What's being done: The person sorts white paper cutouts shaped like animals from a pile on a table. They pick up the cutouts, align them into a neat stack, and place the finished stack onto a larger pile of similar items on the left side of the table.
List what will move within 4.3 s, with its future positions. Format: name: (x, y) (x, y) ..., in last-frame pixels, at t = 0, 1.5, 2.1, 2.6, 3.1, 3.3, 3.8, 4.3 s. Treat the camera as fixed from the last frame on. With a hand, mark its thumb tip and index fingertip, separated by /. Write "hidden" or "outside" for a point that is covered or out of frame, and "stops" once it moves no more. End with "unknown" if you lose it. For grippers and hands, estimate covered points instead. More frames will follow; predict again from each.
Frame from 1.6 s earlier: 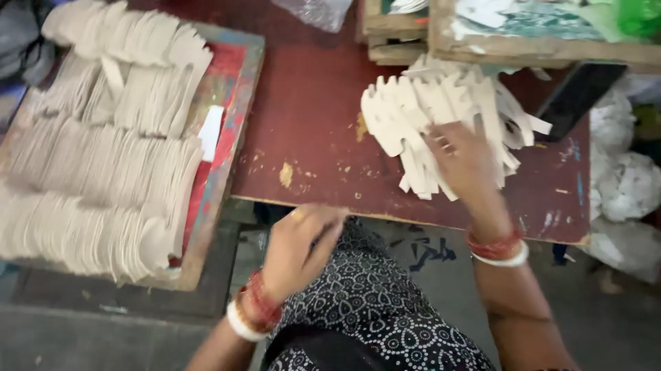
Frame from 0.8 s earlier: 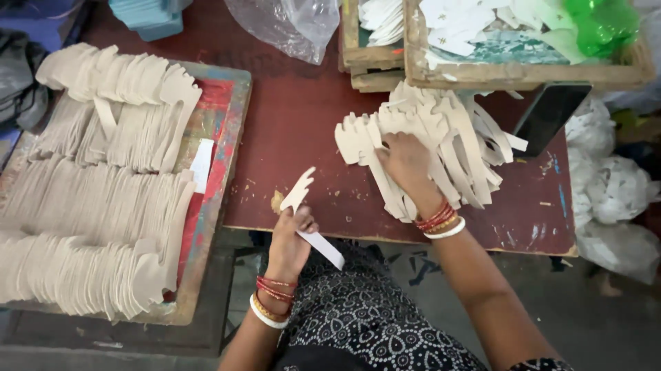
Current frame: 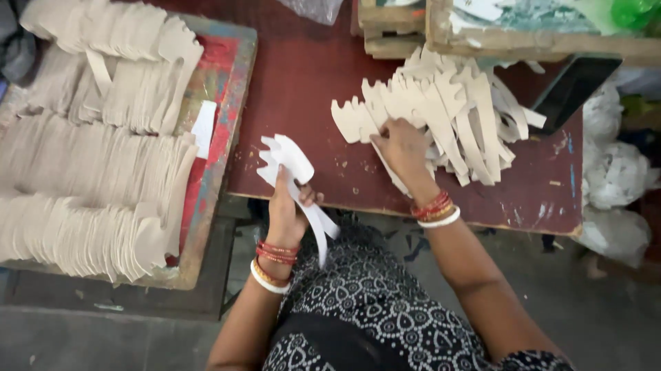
stack of white paper cutouts: (294, 175) (288, 160) (269, 171) (290, 178) (296, 167) (290, 169) (301, 168) (291, 168)
left hand: (281, 170)/(301, 183) (291, 161)/(303, 164) (273, 171)/(284, 186) (293, 175)/(302, 187) (305, 171)/(318, 176) (298, 164)/(308, 179) (309, 169)/(319, 180) (301, 166)/(310, 184)
right hand: (373, 136)/(385, 132) (401, 123)/(399, 112) (447, 107)/(454, 98) (447, 93)/(454, 91) (410, 113)/(412, 108) (447, 89)/(458, 88) (376, 128)/(385, 119) (389, 135)/(397, 117)

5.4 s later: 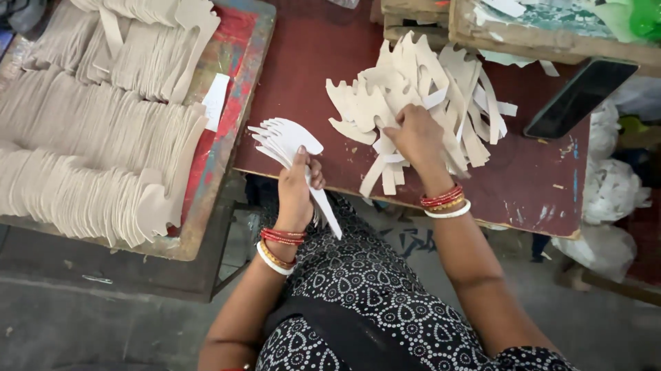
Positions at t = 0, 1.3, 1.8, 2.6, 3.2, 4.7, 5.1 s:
stack of white paper cutouts: (292, 149) (269, 143) (275, 146) (297, 152) (305, 153) (277, 151) (293, 153)
left hand: (301, 150)/(309, 165) (268, 140)/(282, 150) (281, 152)/(293, 162) (307, 159)/(317, 165) (318, 158)/(325, 167) (292, 155)/(301, 160) (308, 157)/(322, 170)
right hand: (385, 131)/(400, 120) (367, 176)/(362, 172) (398, 128)/(403, 121) (412, 137)/(421, 129) (410, 131)/(428, 112) (366, 129)/(381, 124) (341, 135)/(342, 133)

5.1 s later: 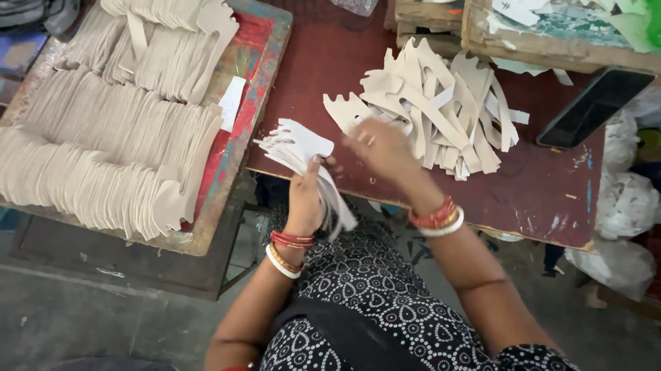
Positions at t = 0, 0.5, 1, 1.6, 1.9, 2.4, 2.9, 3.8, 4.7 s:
stack of white paper cutouts: (304, 155) (306, 154) (312, 144) (260, 159) (247, 161) (319, 151) (303, 151) (291, 149) (316, 146)
single white long-tailed paper cutout: hidden (320, 151) (300, 158) (271, 109) (265, 113) stops
left hand: (319, 158)/(332, 171) (324, 165)/(336, 164) (323, 163)/(326, 153) (275, 160)/(286, 161) (263, 162)/(269, 160) (329, 157)/(339, 157) (318, 157)/(325, 158) (308, 156)/(318, 149) (328, 162)/(340, 152)
right hand: (352, 138)/(352, 136) (339, 151)/(339, 146) (334, 182)/(339, 173) (330, 96)/(325, 91) (372, 110)/(383, 112) (347, 163)/(345, 159) (416, 108)/(424, 101) (348, 189)/(337, 174) (344, 174)/(335, 154)

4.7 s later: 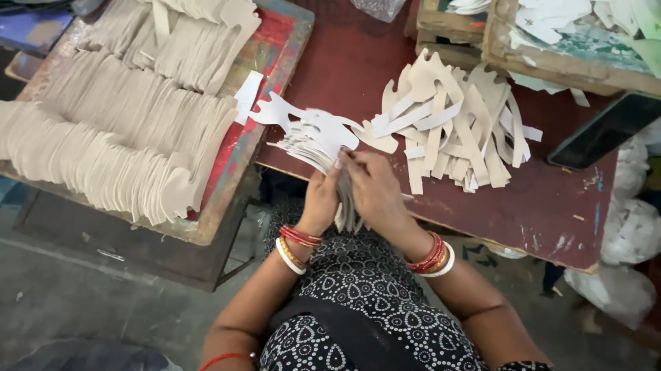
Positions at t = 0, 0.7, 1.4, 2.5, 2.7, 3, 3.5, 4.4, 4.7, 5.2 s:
stack of white paper cutouts: (325, 146) (318, 149) (331, 148) (315, 151) (310, 150) (293, 147) (319, 148) (308, 150) (308, 150) (307, 158)
left hand: (336, 163)/(348, 154) (336, 159)/(342, 156) (338, 162)/(351, 156) (330, 170)/(337, 161) (330, 168)/(337, 163) (306, 155)/(315, 154) (333, 161)/(342, 156) (332, 166)/(334, 153) (331, 165)/(333, 151) (327, 169)/(327, 161)
right hand: (351, 176)/(344, 156) (437, 88)/(442, 74) (360, 185)/(349, 172) (339, 177)/(328, 148) (342, 191)/(326, 159) (443, 91)/(452, 83) (413, 92)/(412, 90) (354, 158)/(348, 151) (357, 181)/(362, 189) (422, 68)/(421, 58)

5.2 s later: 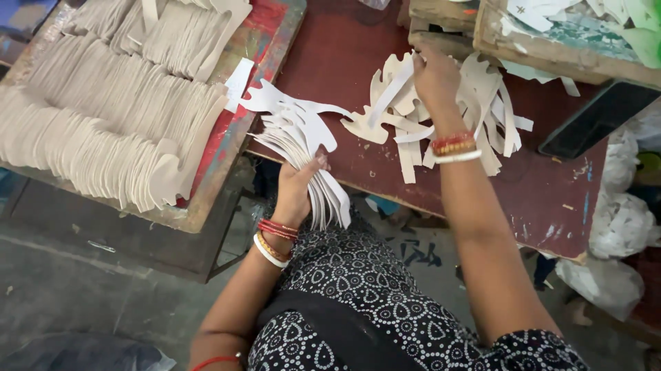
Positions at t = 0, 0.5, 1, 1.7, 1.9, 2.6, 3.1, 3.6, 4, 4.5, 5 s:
stack of white paper cutouts: (299, 147) (315, 150) (313, 145) (297, 144) (305, 146) (298, 150) (303, 143) (299, 144) (276, 135) (289, 141) (289, 144)
left hand: (321, 159)/(320, 151) (329, 158)/(337, 168) (331, 160)/(340, 149) (312, 154)/(314, 148) (321, 159)/(325, 151) (308, 160)/(319, 158) (320, 158)/(322, 147) (313, 157)/(323, 147) (292, 145)/(299, 142) (311, 153)/(316, 152) (309, 154)/(314, 153)
right hand: (416, 56)/(414, 47) (421, 73)/(413, 61) (342, 159)/(336, 142) (409, 108)/(420, 96) (417, 86)/(426, 82) (372, 141)/(368, 134) (350, 146)/(345, 132) (338, 182)/(324, 161) (394, 113)/(410, 113) (369, 130)/(381, 117) (382, 83)/(386, 81)

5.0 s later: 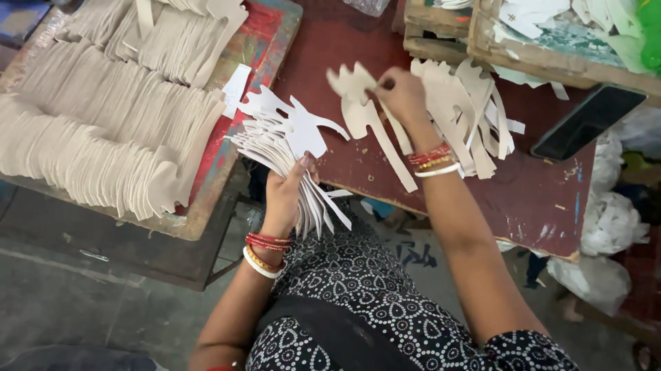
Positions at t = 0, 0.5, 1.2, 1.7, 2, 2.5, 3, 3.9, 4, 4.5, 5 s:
stack of white paper cutouts: (284, 149) (287, 146) (307, 151) (295, 151) (300, 150) (298, 150) (321, 149) (295, 152) (297, 151) (317, 148) (303, 157)
left hand: (304, 159)/(309, 158) (306, 160)/(313, 156) (323, 165)/(327, 159) (310, 155)/(316, 150) (315, 158)/(321, 157) (311, 159)/(319, 158) (336, 170)/(340, 159) (314, 166)/(316, 157) (315, 166)/(319, 157) (332, 164)/(333, 151) (328, 174)/(320, 161)
right hand: (376, 89)/(380, 87) (375, 137)/(393, 133) (331, 168)/(328, 158) (424, 120)/(432, 104) (393, 153)/(402, 146) (434, 137)/(444, 137) (348, 172)/(348, 158) (403, 122)/(422, 118) (402, 124)/(416, 125) (345, 164)/(335, 149) (419, 130)/(437, 131)

